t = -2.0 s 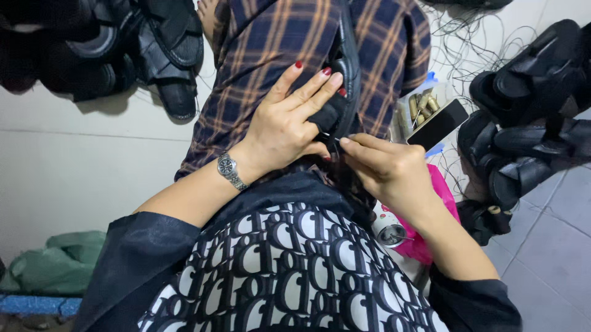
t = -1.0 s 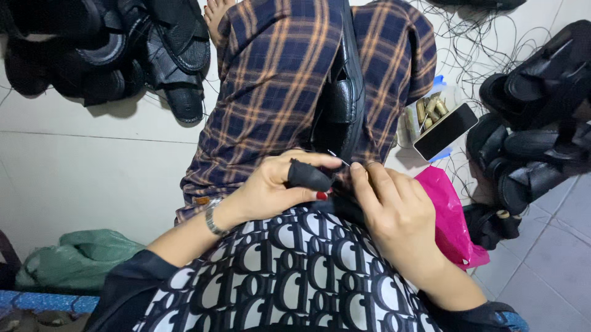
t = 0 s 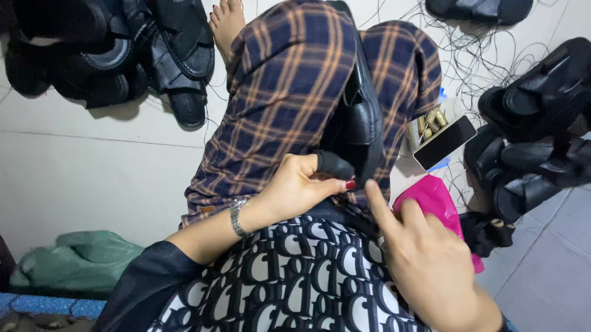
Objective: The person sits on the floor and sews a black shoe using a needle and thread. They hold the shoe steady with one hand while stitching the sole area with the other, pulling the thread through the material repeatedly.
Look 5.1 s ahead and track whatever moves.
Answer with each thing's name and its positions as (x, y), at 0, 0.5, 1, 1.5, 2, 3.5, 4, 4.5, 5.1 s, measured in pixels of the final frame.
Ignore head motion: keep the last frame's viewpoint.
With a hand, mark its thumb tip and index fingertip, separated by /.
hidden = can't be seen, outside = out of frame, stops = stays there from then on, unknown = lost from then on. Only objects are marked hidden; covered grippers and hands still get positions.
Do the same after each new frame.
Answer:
black leather sandal: (359, 103) (354, 100) (356, 101) (356, 102) (357, 104) (354, 103) (356, 103) (359, 107) (358, 122)
wooden-handled stitching awl: (373, 191) (390, 201) (397, 198) (397, 200) (395, 203) (390, 199) (384, 195) (396, 201) (392, 214)
black sewing thread: (360, 187) (350, 186) (356, 186) (355, 189) (354, 186) (360, 185) (348, 178) (363, 187) (347, 198)
left hand: (346, 184)/(351, 172) (338, 180)/(343, 156) (346, 179)/(345, 157) (346, 178)/(342, 164) (345, 176)/(341, 171) (342, 177)/(341, 167) (339, 173)/(340, 171) (330, 171)/(329, 172) (335, 194)/(328, 179)
right hand: (401, 225)/(376, 189) (358, 193)/(365, 186) (362, 192)/(367, 191) (358, 198)/(365, 195) (354, 201)/(360, 198) (355, 188)/(361, 187) (351, 181)/(361, 204) (356, 197)/(364, 193) (356, 196)/(366, 194)

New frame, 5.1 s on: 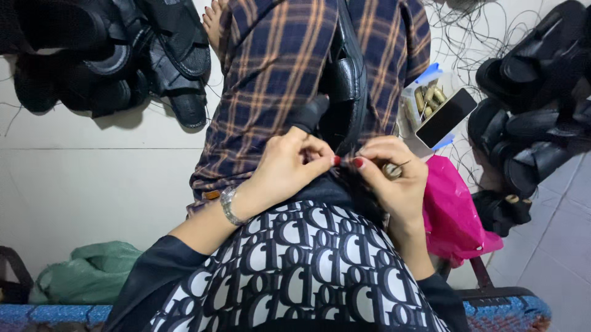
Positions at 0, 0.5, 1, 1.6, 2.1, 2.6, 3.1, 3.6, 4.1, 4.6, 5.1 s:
black leather sandal: (346, 77) (346, 70) (343, 70) (342, 62) (339, 68) (337, 61) (344, 61) (340, 69) (344, 69) (343, 65) (342, 73)
wooden-handled stitching awl: (392, 171) (354, 192) (368, 170) (434, 196) (393, 159) (382, 150) (337, 203) (384, 146) (374, 143) (360, 133) (360, 143)
black sewing thread: (346, 160) (345, 152) (342, 153) (411, 151) (345, 150) (344, 137) (330, 165) (324, 141) (339, 141) (339, 141) (341, 152)
left hand: (334, 158)/(326, 145) (340, 157)/(331, 135) (332, 156)/(339, 145) (324, 124)/(319, 120) (317, 149)/(320, 143) (328, 116)/(308, 129) (315, 133)/(332, 145) (330, 161)/(295, 138) (337, 150)/(317, 130) (350, 145)/(313, 122) (330, 153)/(304, 152)
right hand: (355, 158)/(365, 154) (342, 164)/(339, 160) (346, 160)/(344, 157) (475, 171)/(470, 180) (369, 146)/(376, 119) (352, 142)/(353, 144) (330, 198)/(320, 197) (380, 160)/(358, 132) (373, 162)/(355, 129) (364, 148)/(352, 128) (356, 154)/(357, 140)

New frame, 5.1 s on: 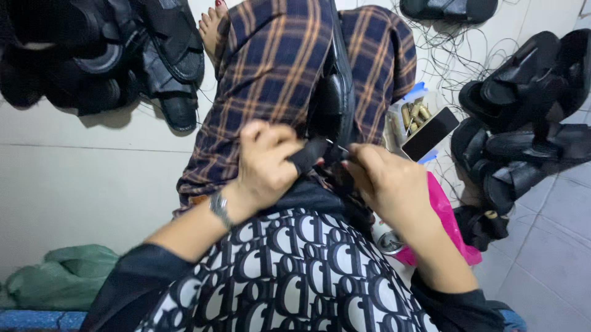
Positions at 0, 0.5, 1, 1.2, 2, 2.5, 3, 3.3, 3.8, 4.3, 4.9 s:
black leather sandal: (335, 85) (330, 75) (338, 80) (340, 77) (334, 77) (331, 74) (332, 76) (334, 76) (332, 75) (324, 70) (342, 81)
wooden-handled stitching awl: (351, 152) (350, 150) (353, 147) (349, 145) (396, 162) (375, 165) (511, 161) (373, 163) (368, 161) (377, 147) (379, 154)
black sewing thread: (332, 160) (329, 155) (331, 149) (341, 155) (345, 155) (335, 155) (260, 102) (331, 152) (328, 147) (304, 127) (334, 139)
left hand: (321, 161)/(296, 159) (322, 166)/(330, 152) (323, 147)/(325, 135) (329, 154)/(333, 140) (330, 147)/(329, 133) (317, 144)/(313, 144) (200, 71)/(173, 71) (319, 142)/(304, 150) (319, 120)/(312, 134) (271, 120)/(251, 77) (332, 158)/(315, 134)
right hand: (347, 163)/(347, 150) (357, 160)/(353, 143) (370, 164)/(357, 150) (368, 157)/(354, 143) (359, 171)/(363, 165) (342, 166)/(335, 157) (493, 136)/(492, 135) (340, 154)/(346, 153) (334, 156)/(338, 157) (376, 166)/(352, 137) (369, 175)/(354, 136)

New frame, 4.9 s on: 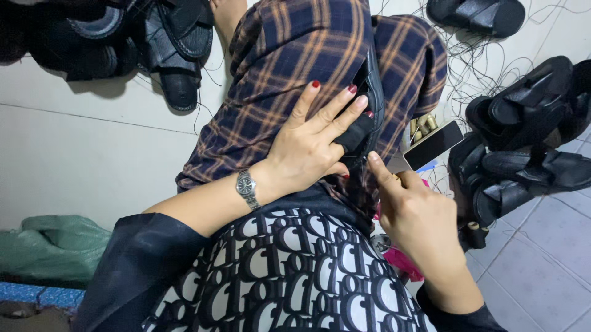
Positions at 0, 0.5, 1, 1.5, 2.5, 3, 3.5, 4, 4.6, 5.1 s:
wooden-handled stitching awl: (395, 178) (374, 159) (385, 175) (375, 168) (368, 167) (381, 173) (394, 179) (372, 169) (376, 171) (393, 175)
black sewing thread: (356, 160) (356, 160) (352, 174) (352, 182) (347, 161) (379, 179) (351, 174) (353, 170) (338, 157) (353, 181)
left hand: (345, 172)/(333, 147) (346, 172)/(331, 144) (327, 182)/(326, 175) (343, 190)/(347, 178) (340, 166)/(336, 148) (346, 168)/(346, 143) (343, 178)/(334, 167) (335, 172)/(338, 166) (320, 162)/(324, 151) (340, 191)/(346, 177)
right hand: (381, 196)/(372, 156) (373, 174)/(370, 157) (354, 193)/(349, 190) (384, 185)/(380, 171) (372, 175)/(371, 165) (421, 212)/(419, 175) (383, 188)/(370, 160) (380, 185)/(364, 164) (351, 185)/(349, 182) (382, 185)/(379, 177)

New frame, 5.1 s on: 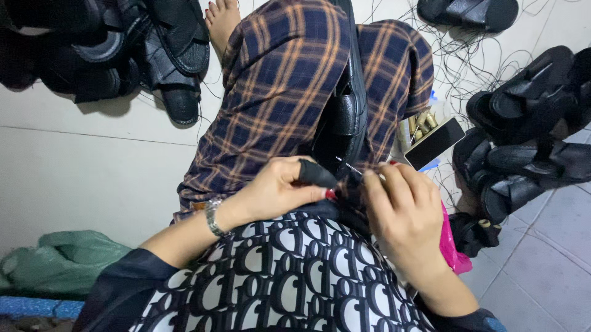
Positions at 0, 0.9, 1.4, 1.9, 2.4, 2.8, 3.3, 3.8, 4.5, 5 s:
black leather sandal: (346, 100) (345, 101) (350, 96) (350, 95) (350, 98) (350, 100) (349, 98) (335, 100) (321, 141) (313, 137)
wooden-handled stitching awl: (377, 176) (358, 170) (376, 179) (395, 188) (395, 184) (463, 191) (387, 187) (404, 194) (331, 191) (314, 173)
black sewing thread: (340, 184) (337, 163) (363, 174) (356, 175) (355, 171) (386, 179) (351, 176) hidden hidden hidden
left hand: (329, 194)/(334, 180) (328, 168)/(318, 155) (346, 170)/(335, 147) (341, 171)/(335, 149) (339, 172)/(333, 147) (336, 191)/(324, 154) (346, 169)/(335, 152) (334, 176)/(305, 175) (306, 196)/(283, 195) (299, 190)/(275, 190)
right hand: (367, 186)/(364, 179) (364, 178)/(360, 169) (415, 226)/(379, 177) (364, 187)/(371, 178) (359, 181)/(368, 170) (425, 184)/(426, 179) (353, 184)/(356, 174) (385, 191)/(384, 178) (324, 197)/(312, 176) (309, 181)/(314, 158)

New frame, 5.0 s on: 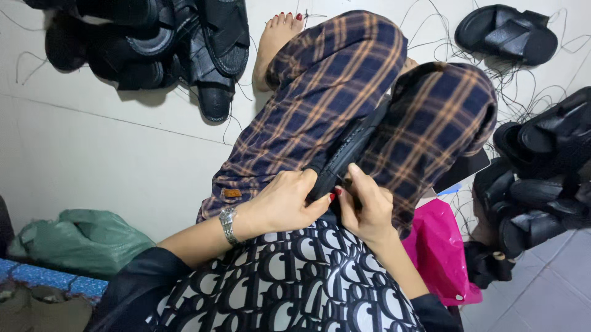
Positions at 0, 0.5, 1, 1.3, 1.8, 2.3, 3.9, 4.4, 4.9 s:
wooden-handled stitching awl: (347, 183) (335, 173) (350, 179) (350, 178) (341, 181) hidden hidden (471, 212) (348, 190)
black sewing thread: hidden hidden (320, 184) (328, 172) (331, 178) hidden hidden hidden hidden
left hand: (332, 197)/(307, 194) (328, 193)/(308, 187) (295, 191)/(295, 175) (313, 173)/(323, 164) (306, 182)/(316, 177) (325, 193)/(311, 177) (332, 190)/(321, 138) (328, 174)/(305, 150) (321, 196)/(313, 174)
right hand: (340, 189)/(350, 168) (335, 181)/(332, 160) (344, 189)/(353, 162) (345, 188)/(352, 162) (336, 188)/(339, 180) (361, 232)/(353, 195) unknown

